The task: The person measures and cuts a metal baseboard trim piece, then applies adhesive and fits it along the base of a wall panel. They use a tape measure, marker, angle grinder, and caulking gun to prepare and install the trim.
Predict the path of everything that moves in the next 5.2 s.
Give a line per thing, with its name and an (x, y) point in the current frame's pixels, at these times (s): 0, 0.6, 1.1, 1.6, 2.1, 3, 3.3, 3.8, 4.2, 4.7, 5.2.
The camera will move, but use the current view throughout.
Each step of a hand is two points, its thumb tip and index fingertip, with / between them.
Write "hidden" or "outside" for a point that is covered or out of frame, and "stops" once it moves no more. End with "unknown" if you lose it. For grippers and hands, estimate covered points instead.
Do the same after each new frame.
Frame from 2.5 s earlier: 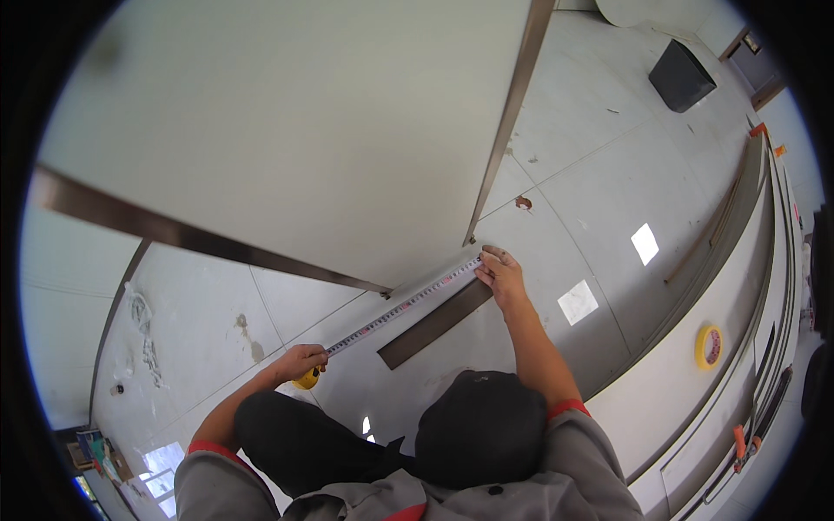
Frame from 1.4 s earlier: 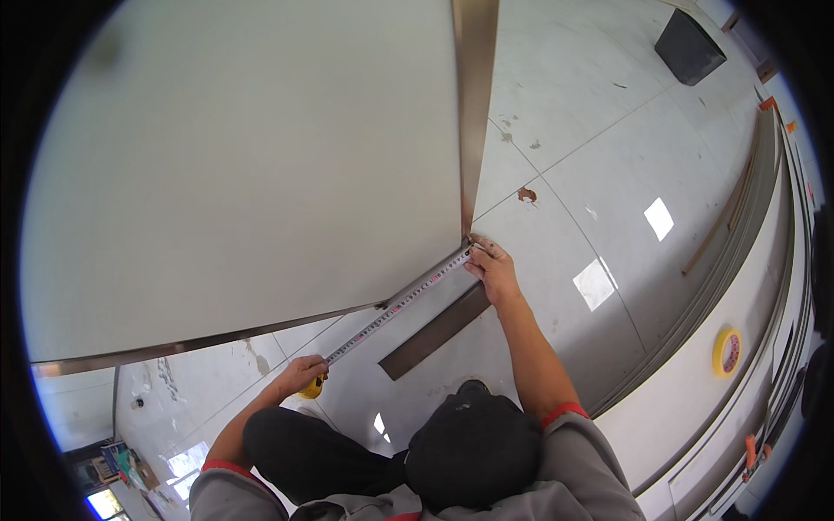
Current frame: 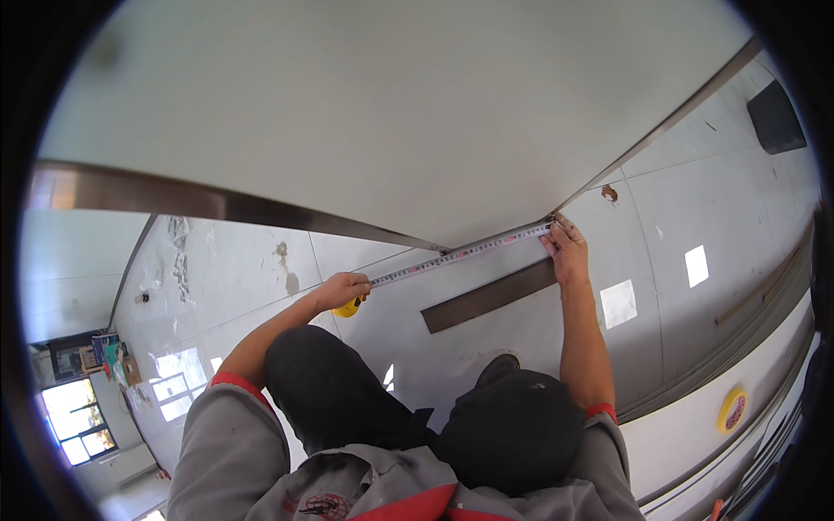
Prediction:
yellow tape measure: (347, 306) (362, 302) (387, 290) (391, 288) (399, 285) stops
left hand: (369, 287)/(367, 295) (387, 282)/(385, 290) (414, 272)/(422, 266) (419, 269)/(429, 259) (426, 263)/(433, 256) stops

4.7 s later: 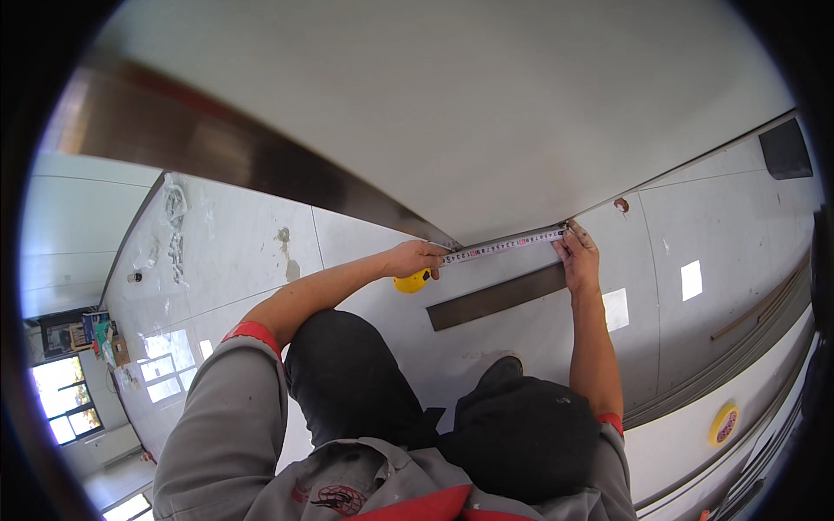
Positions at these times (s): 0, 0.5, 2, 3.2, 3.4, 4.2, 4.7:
yellow tape measure: (410, 281) (409, 282) (413, 280) (411, 279) (412, 278) (404, 278) (390, 283)
left hand: (440, 262)/(445, 256) (438, 262)/(444, 257) (439, 261)/(442, 254) (438, 263)/(443, 257) (438, 262)/(443, 256) (431, 262)/(435, 264) (420, 273)/(420, 277)

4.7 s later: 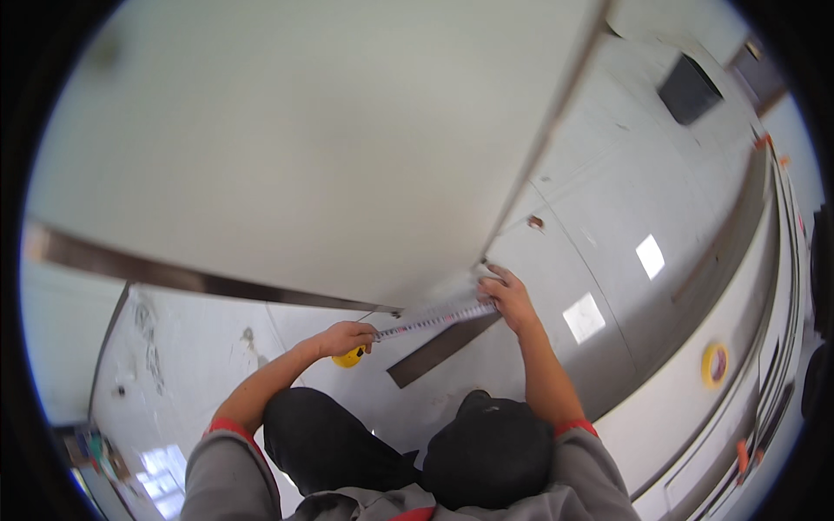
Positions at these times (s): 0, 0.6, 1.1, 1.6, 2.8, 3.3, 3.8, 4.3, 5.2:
yellow tape measure: (348, 356) (289, 411) (279, 458) outside hidden hidden hidden hidden hidden
left hand: (373, 341)/(373, 344) (279, 427)/(277, 411) (276, 469)/(277, 463) outside unknown
right hand: (489, 282)/(490, 269) (480, 350)/(478, 346) (401, 458)/(401, 438) (482, 509)/(469, 483) (91, 474)/(95, 471) unknown

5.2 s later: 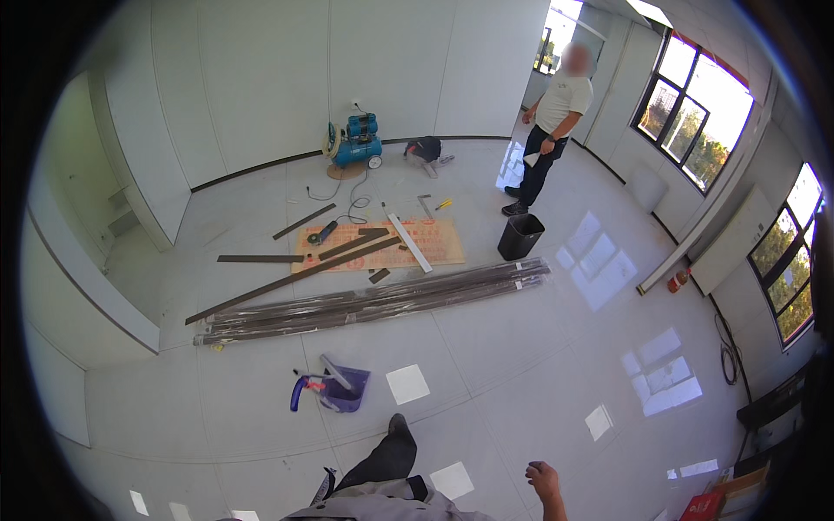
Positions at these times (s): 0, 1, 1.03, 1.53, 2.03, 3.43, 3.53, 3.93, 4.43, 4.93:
yellow tape measure: hidden (402, 300) (404, 297) (410, 188) (443, 190) (448, 133) (443, 132) (434, 137) (411, 146) (414, 158)
left hand: (295, 495)/(297, 494) (402, 297)/(406, 302) (404, 292)/(407, 296) (409, 184)/(410, 188) (433, 187)/(435, 189) (450, 138)/(448, 138) (446, 137)/(444, 138) (437, 142)/(434, 142) (415, 153)/(412, 153) (418, 165)/(415, 165)
right hand: (530, 470)/(529, 466) (553, 231)/(551, 236) (551, 230)/(549, 235) (562, 85)/(566, 86) (501, 148)/(500, 152) (346, 121)/(345, 124) (349, 124)/(346, 129) (363, 136)/(360, 141) (354, 158)/(352, 162) (371, 161)/(370, 164)

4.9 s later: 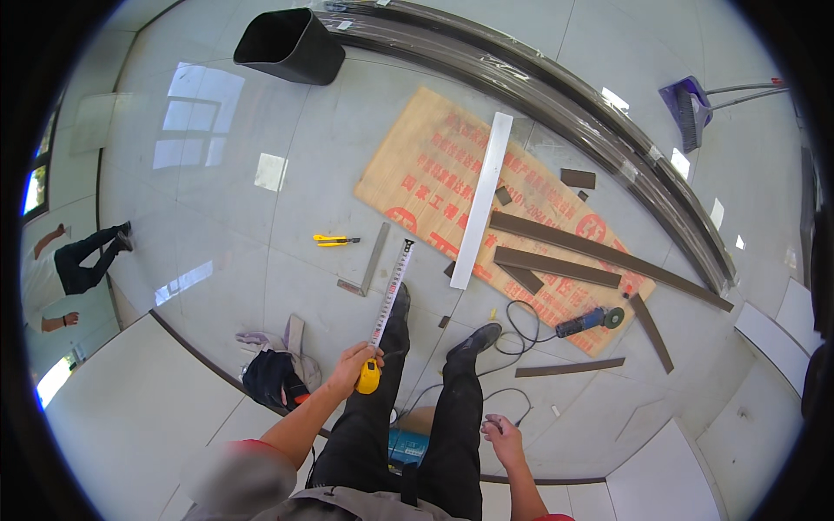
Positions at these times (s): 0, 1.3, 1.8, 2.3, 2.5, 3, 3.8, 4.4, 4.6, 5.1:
yellow tape measure: (369, 376) (372, 273) (411, 255) (431, 205) (434, 205) (454, 206) (402, 251) (376, 278) (381, 277) (395, 271)
long brown trim strip: (612, 255) (612, 255) (612, 255) (612, 255) (612, 255) (612, 255) (612, 255) (626, 225) (644, 216) (644, 216)
left hand: (372, 349)/(379, 355) (375, 253)/(379, 256) (414, 235)/(419, 239) (442, 189)/(444, 192) (449, 191)/(448, 193) (465, 190)/(463, 194) (406, 232)/(410, 235) (381, 261)/(387, 265) (386, 260)/(391, 265) (405, 257)/(409, 262)
right hand: (489, 424)/(487, 417) (473, 259)/(467, 239) (469, 252)/(469, 232) (514, 335)/(516, 333) (517, 352)/(519, 350) (541, 272)/(546, 260) (541, 270)/(542, 251) (561, 228)/(569, 214) (538, 273)/(542, 251) (535, 268)/(544, 258)

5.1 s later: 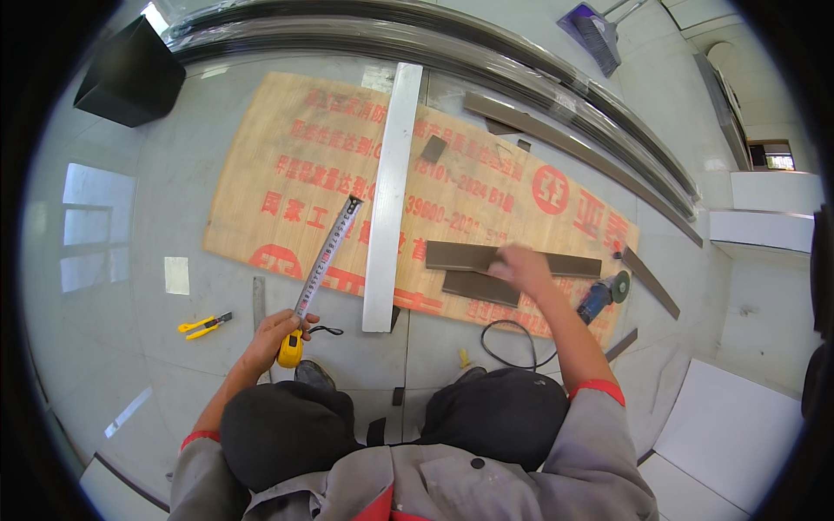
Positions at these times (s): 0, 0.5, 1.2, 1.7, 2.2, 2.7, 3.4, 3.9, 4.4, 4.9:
yellow tape measure: (291, 349) (293, 339) (303, 309) (307, 290) (311, 289) (304, 273) (251, 323) (326, 300) (332, 271) (291, 258)
medium-length brown trim piece: (515, 262) (518, 252) (518, 252) (518, 252) (518, 252) (521, 257) (418, 247) stops
short brown trim piece: (481, 288) (476, 278) (399, 273) (395, 272) (404, 267) (532, 145) stops
left hand: (298, 321)/(308, 328) (311, 317)/(318, 322) (330, 296)/(325, 304) (330, 281)/(322, 286) (334, 273)/(327, 281) (315, 243)/(322, 256) (265, 294)/(272, 305) (355, 279)/(349, 290) (355, 246)/(354, 255) (292, 229)/(298, 233)
right hand: (500, 271)/(505, 252) (491, 304)/(501, 277) (458, 304)/(467, 262) (439, 298)/(435, 267) (449, 290)/(455, 257) (508, 266)/(506, 242) (437, 269)/(441, 241) (477, 254)/(473, 259) (543, 250)/(547, 257) (533, 251)/(538, 251)

